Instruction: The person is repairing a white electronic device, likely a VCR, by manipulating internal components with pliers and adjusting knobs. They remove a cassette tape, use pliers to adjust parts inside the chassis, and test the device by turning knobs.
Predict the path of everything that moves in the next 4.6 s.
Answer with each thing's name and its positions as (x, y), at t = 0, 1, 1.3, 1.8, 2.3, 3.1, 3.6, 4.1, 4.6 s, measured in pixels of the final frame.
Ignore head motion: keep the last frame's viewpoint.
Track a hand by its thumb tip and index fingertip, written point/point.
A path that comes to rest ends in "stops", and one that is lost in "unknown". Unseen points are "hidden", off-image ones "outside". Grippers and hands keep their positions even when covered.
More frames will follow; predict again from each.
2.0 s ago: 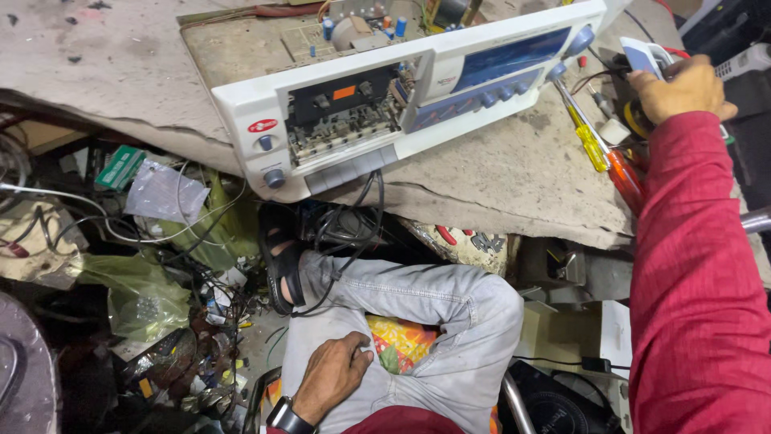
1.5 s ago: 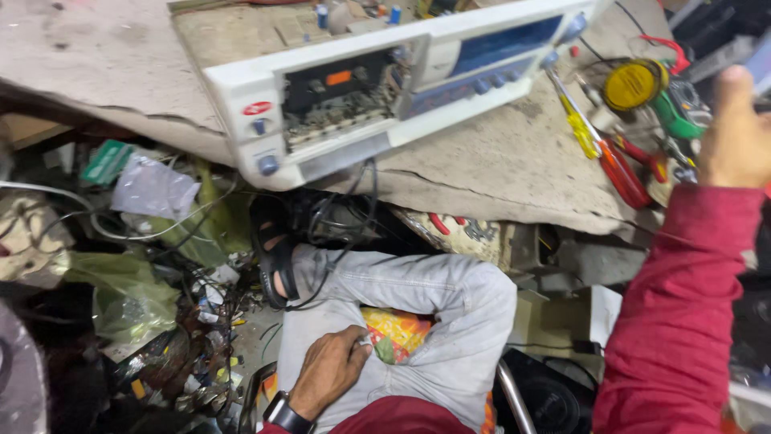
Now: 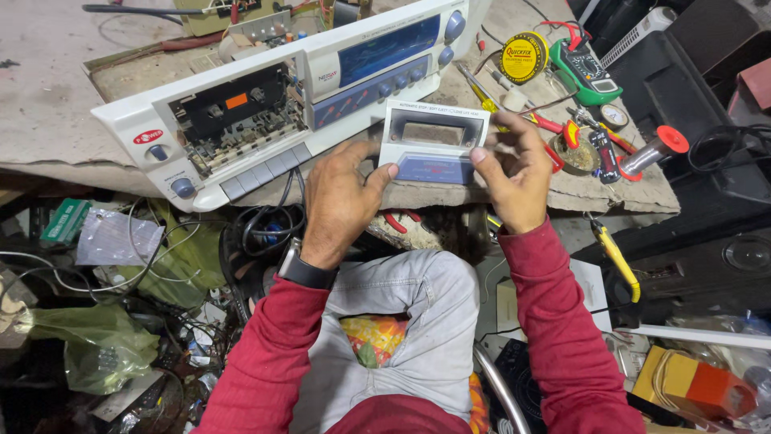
white and blue cassette door: (434, 145) (433, 150) (417, 162) (273, 138) (277, 128) (274, 123) (261, 125) (247, 125) (250, 124)
left hand: (395, 170)/(381, 150) (392, 175)/(376, 172) (361, 204)/(353, 198) (193, 212)/(175, 203) (179, 188)/(75, 164) (188, 163)/(84, 136) (202, 162)/(156, 122) (219, 158)/(162, 108) (225, 165)/(163, 112)
right hand: (470, 157)/(492, 117) (461, 156)/(475, 132) (421, 190)/(453, 130) (324, 142)/(327, 117) (314, 128)/(317, 107) (330, 124)/(336, 115) (315, 116)/(324, 111) (308, 118)/(323, 88) (301, 140)/(291, 66)

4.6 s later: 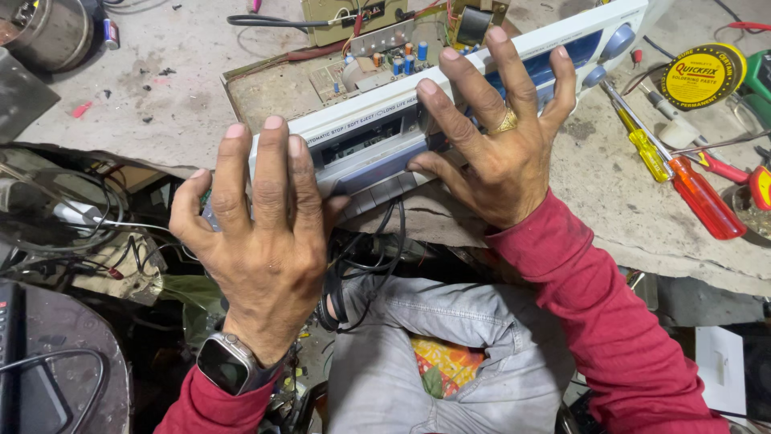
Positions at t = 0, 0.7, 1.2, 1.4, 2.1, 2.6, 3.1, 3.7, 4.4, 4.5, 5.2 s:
white and blue cassette door: (366, 142) (369, 142) (370, 148) (373, 139) (373, 137) (451, 229) (637, 167) (597, 158) stops
red-handled needle-nose pliers: (502, 249) (502, 249) (502, 249) (502, 249) (502, 249) (502, 249) (502, 249) (502, 249) (476, 245) (472, 244) (431, 237)
left hand: (340, 193)/(291, 136) (340, 183)/(291, 126) (330, 168)/(308, 148) (336, 148)/(318, 137) (350, 168)/(328, 142) (413, 260)/(394, 247) (427, 291)/(419, 289) (422, 343)/(416, 337) (441, 418)/(433, 413) (440, 418)/(431, 414) (362, 309)/(357, 283)
right hand: (416, 164)/(422, 87) (418, 169)/(425, 88) (419, 155)/(436, 82) (417, 135)/(429, 82) (421, 117)/(422, 96) (491, 239)/(509, 179) (685, 211)/(710, 205) (669, 279)/(667, 275) (486, 237)/(499, 234) (494, 238)/(513, 243) (441, 287)/(430, 280)

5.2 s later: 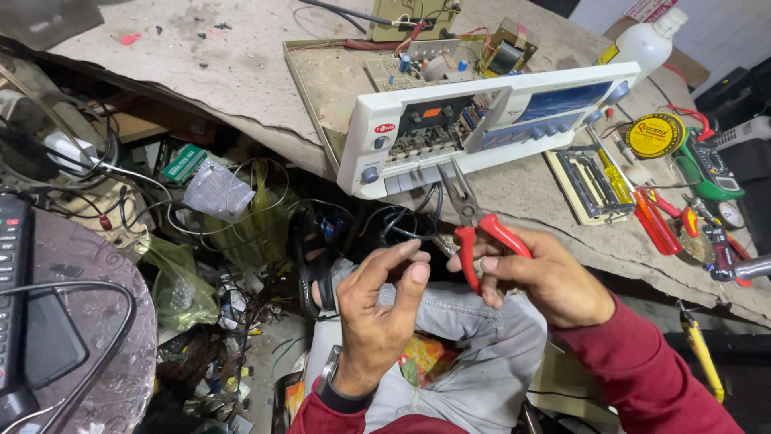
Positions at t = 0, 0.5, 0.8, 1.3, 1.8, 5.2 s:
red-handled needle-nose pliers: (473, 219) (455, 178) (459, 173) (458, 172) (457, 170) (493, 319)
left hand: (423, 269)/(417, 246) (403, 251)/(396, 240) (405, 255)/(397, 246) (395, 231)/(387, 221) (409, 118)/(399, 103) (536, 210)/(513, 192)
right hand: (487, 259)/(467, 257) (468, 198)/(448, 212) (471, 190)/(448, 198) (468, 190)/(453, 206) (469, 186)/(459, 210) (500, 368)/(503, 346)

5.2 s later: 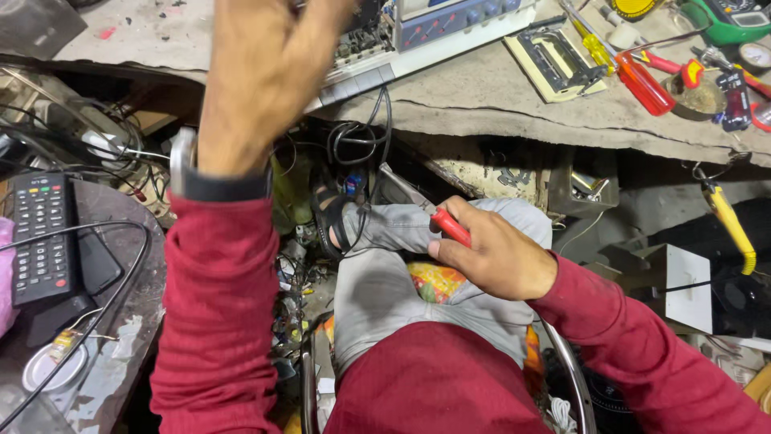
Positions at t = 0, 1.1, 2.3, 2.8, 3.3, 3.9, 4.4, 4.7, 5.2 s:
red-handled needle-nose pliers: (434, 212) (381, 176) (371, 43) (378, 102) (459, 215) (439, 302) (441, 310) (443, 311) (502, 194)
left hand: (356, 58)/(348, 53) (145, 59)/(136, 57) unknown
right hand: (431, 250)/(441, 233) (405, 207)/(378, 211) (375, 76)/(382, 80) (397, 143)/(414, 121) (451, 250)/(459, 239) (459, 324)/(438, 321) (454, 335)/(430, 321) (456, 335)/(435, 320) (492, 225)/(511, 178)

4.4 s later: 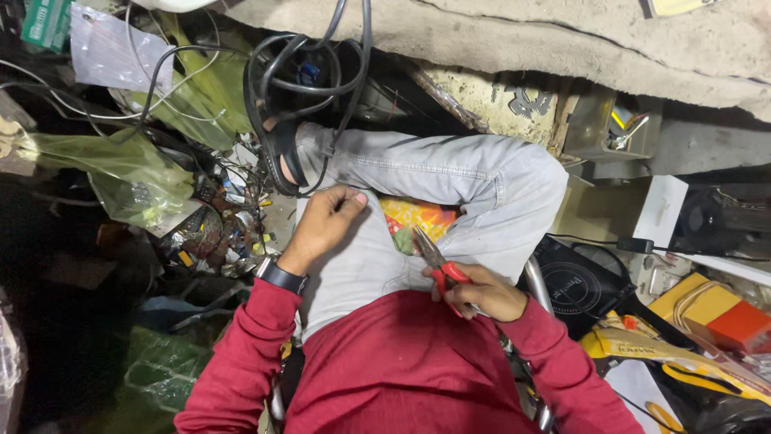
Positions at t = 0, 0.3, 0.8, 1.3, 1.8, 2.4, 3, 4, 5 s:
red-handled needle-nose pliers: (441, 268) (442, 266) (557, 150) (561, 95) (542, 140) (484, 72) outside outside outside
left hand: (361, 197)/(364, 206) (362, 209)/(374, 201) (381, 211)/(387, 212) (335, 127)/(360, 153) outside outside outside (161, 78)/(154, 84) (141, 67)/(139, 75)
right hand: (454, 300)/(427, 278) (456, 297)/(432, 275) (533, 194)/(575, 126) (543, 152)/(530, 127) (526, 189)/(518, 161) (474, 125)/(458, 121) (347, 22)/(334, 39) outside/(338, 24) outside

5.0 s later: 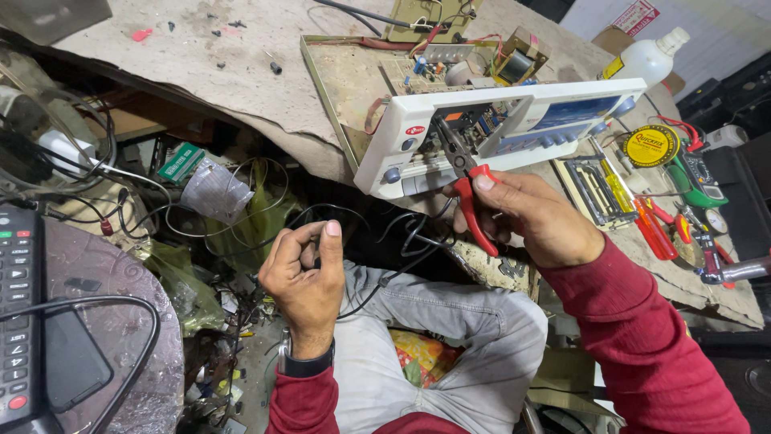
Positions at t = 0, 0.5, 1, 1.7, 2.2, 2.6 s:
red-handled needle-nose pliers: (469, 175) (467, 179) (469, 182) (480, 207) (468, 200) (563, 224)
left hand: (332, 223)/(325, 226) (332, 221)/(325, 224) (314, 216)/(305, 219) (321, 218)/(312, 222) (349, 225)/(342, 228) (384, 244)/(378, 243)
right hand: (486, 179)/(461, 204) (473, 193)/(454, 216) (478, 197)/(459, 222) (485, 222)/(473, 239) (479, 232)/(457, 223) (563, 236)/(574, 224)

